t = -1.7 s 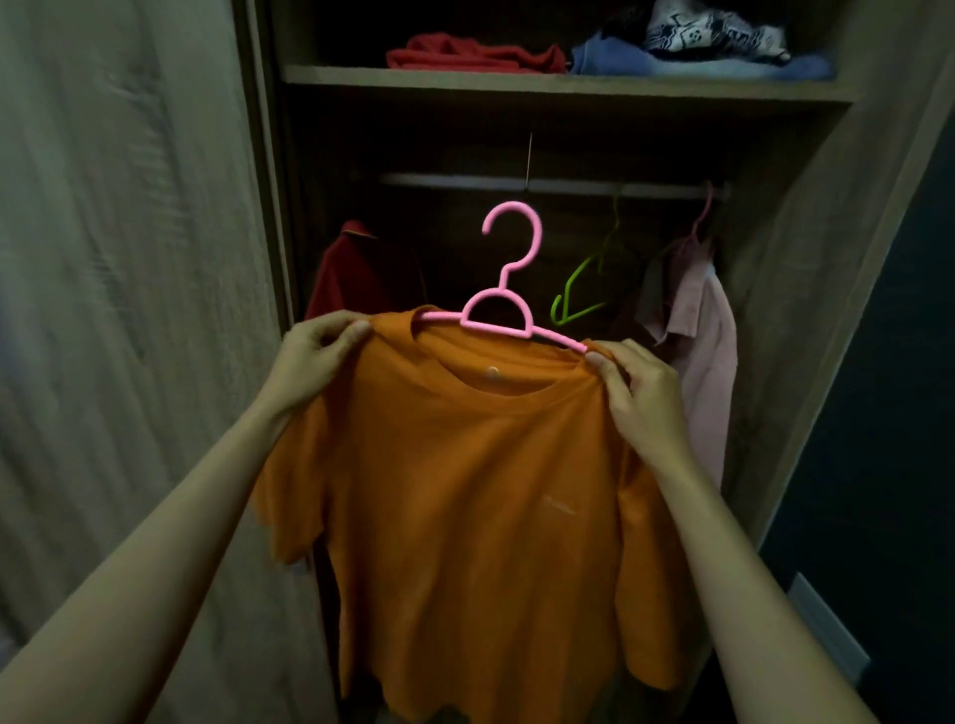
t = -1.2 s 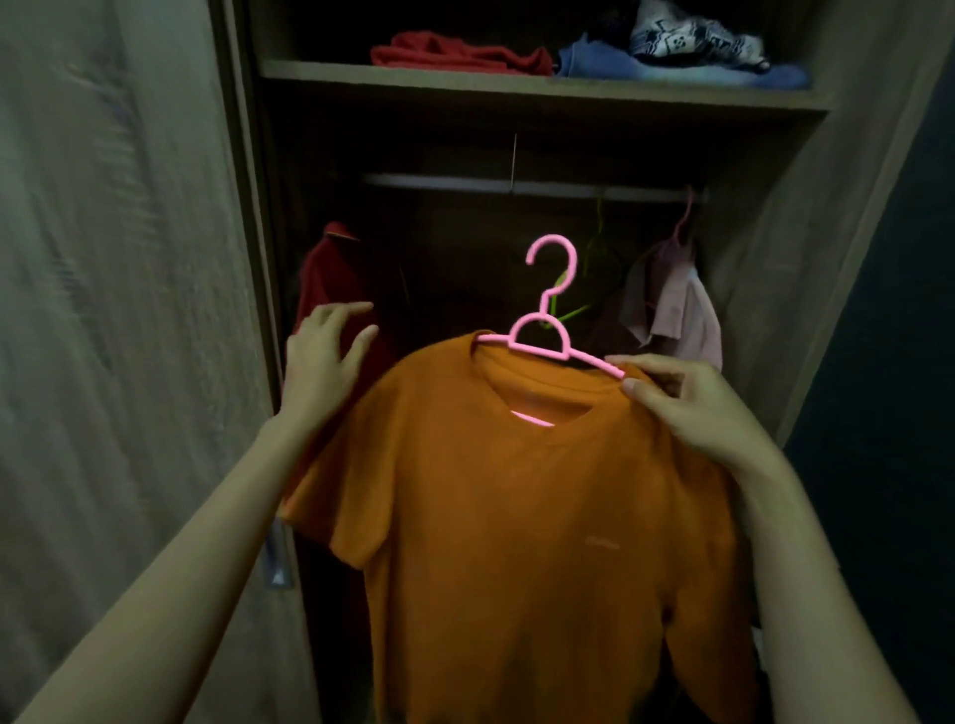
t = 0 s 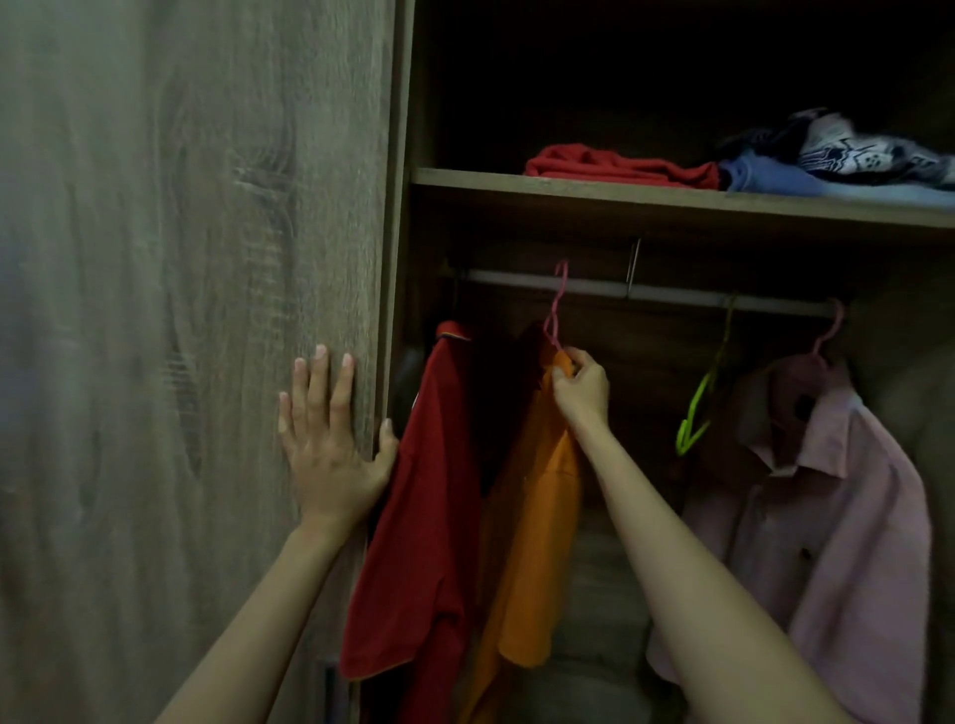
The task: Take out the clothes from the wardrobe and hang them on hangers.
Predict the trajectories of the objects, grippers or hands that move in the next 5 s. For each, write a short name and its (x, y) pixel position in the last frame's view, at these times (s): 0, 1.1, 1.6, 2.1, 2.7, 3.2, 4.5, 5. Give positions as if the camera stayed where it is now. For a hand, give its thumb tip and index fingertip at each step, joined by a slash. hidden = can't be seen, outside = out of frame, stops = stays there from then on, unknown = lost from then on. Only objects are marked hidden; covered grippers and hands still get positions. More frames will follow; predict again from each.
orange t-shirt: (530, 530) (563, 444) stops
red polo shirt with white trim: (619, 167) (619, 167) (596, 164) (715, 69) (638, 610) (649, 693) outside outside
left hand: (385, 416)/(338, 353) (561, 124)/(541, 74) (574, 150)/(562, 137) (603, 34)/outside (600, 490)/(606, 464) (678, 661)/(643, 613) unknown
right hand: (557, 368)/(566, 347) (660, 138)/(679, 123) (622, 169)/(631, 162) (810, 93)/(805, 43) (702, 508)/(673, 525) (710, 588)/(684, 608) (783, 566)/(748, 572) (771, 576)/(748, 566)

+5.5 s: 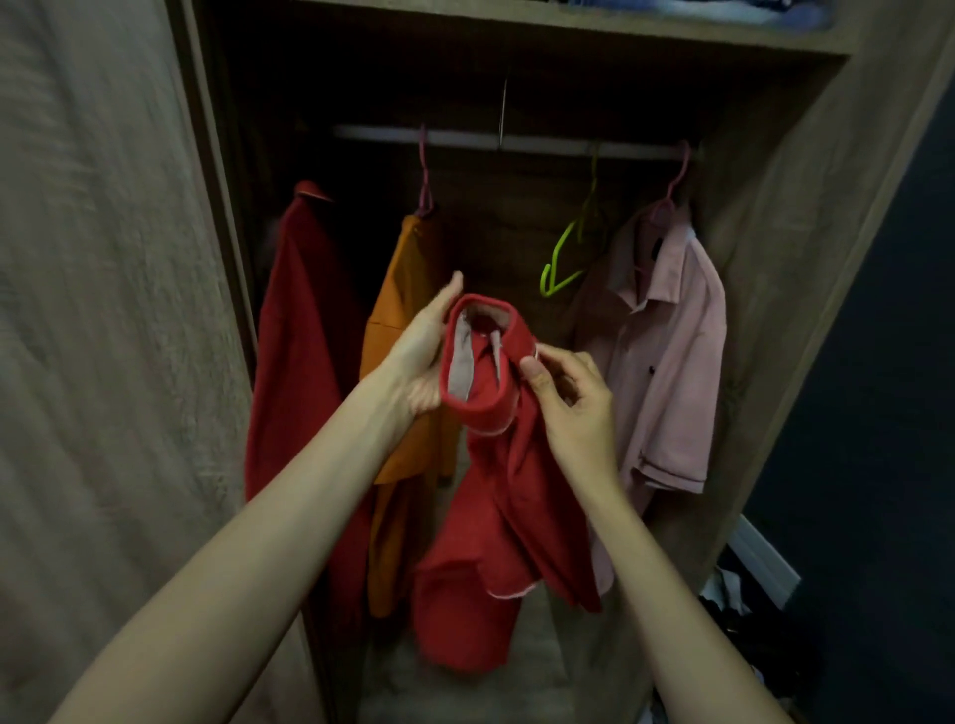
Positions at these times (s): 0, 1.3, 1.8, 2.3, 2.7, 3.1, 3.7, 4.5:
red polo shirt with white trim: (500, 485) (524, 512) (479, 469) (395, 436) (420, 435) (463, 451) (478, 455) (514, 453)
lime green plastic hanger: (567, 254) (567, 254) (567, 254) (564, 247) (578, 222) (610, 313) (625, 379) (620, 302)
left hand: (485, 281)/(521, 333) (417, 348)/(434, 355) (438, 272)/(444, 302) (421, 253)/(430, 279) (413, 250)/(427, 276) (473, 269)/(482, 283) (548, 290)/(548, 313) (584, 241)/(575, 244)
right hand: (527, 359)/(525, 342) (619, 318)/(589, 320) (597, 313)/(562, 324) (573, 217)/(553, 232) (578, 202)/(552, 210) (651, 332)/(668, 360) (694, 401)/(734, 443) (583, 466)/(571, 435)

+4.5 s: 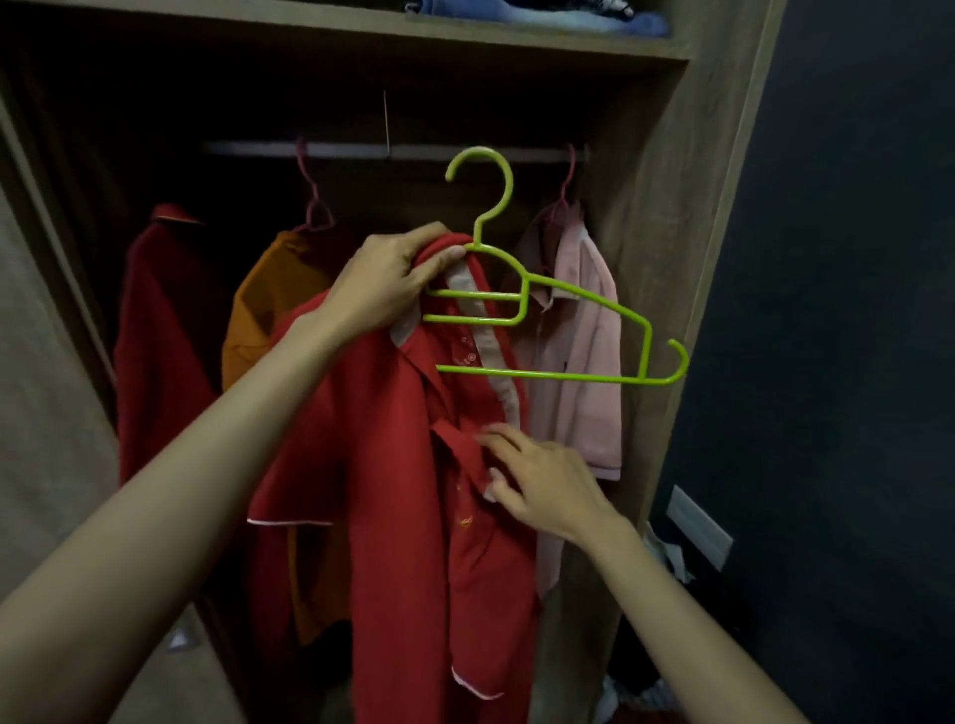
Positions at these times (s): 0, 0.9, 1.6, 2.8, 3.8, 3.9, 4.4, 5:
red polo shirt with white trim: (418, 470) (410, 488) (477, 523) (439, 403) (436, 401) (431, 398) (441, 383) (441, 383)
lime green plastic hanger: (507, 306) (399, 312) (483, 332) (421, 222) (422, 206) (420, 205) (363, 217) hidden
wooden sliding wardrobe door: (45, 463) (45, 463) (45, 463) (45, 463) (45, 463) (45, 463) (45, 463) outside
left hand: (460, 249)/(458, 252) (359, 282)/(362, 266) (394, 319)/(402, 296) (92, 300)/outside (93, 313)/outside (82, 316)/outside (60, 414)/(7, 352) (68, 445)/(14, 392)
right hand: (491, 472)/(479, 442) (553, 356)/(567, 308) (575, 347)/(575, 366) (456, 269)/(456, 292) (440, 276)/(448, 272) (444, 288)/(452, 274) (257, 544)/(259, 522) (170, 618)/(195, 609)

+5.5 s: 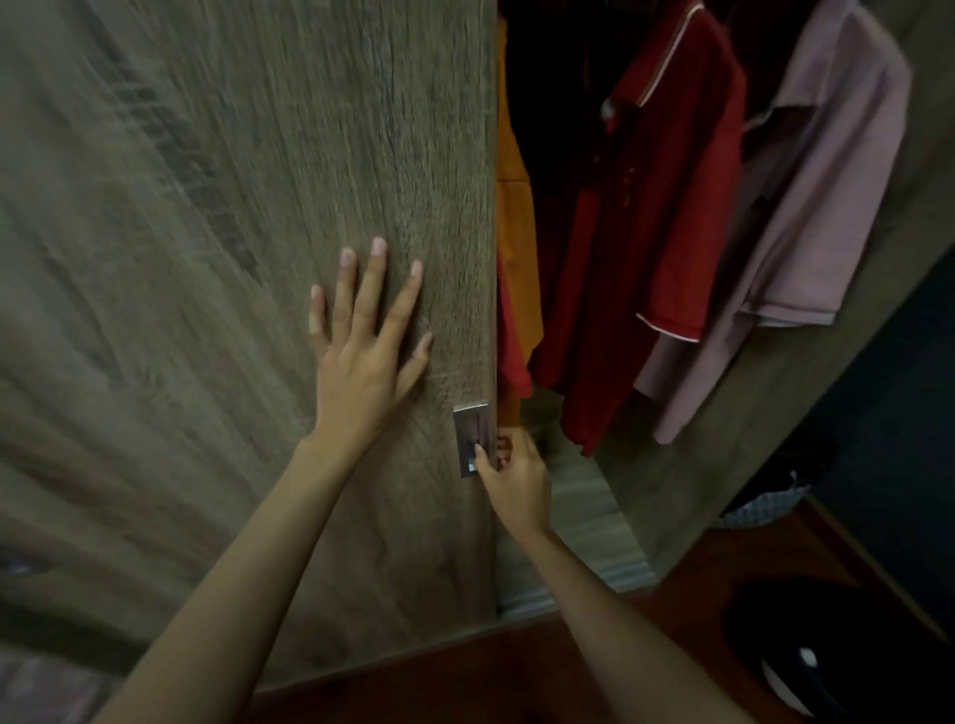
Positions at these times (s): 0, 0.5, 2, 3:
wooden sliding wardrobe door: (269, 328) (505, 280) (715, 281) (700, 275)
left hand: (423, 319)/(401, 256) (576, 325)/(578, 264) (763, 304)/(798, 239) (775, 316)/(804, 249)
right hand: (479, 450)/(494, 440) (633, 417)/(641, 416) (807, 377)/(827, 380) (812, 379)/(824, 389)

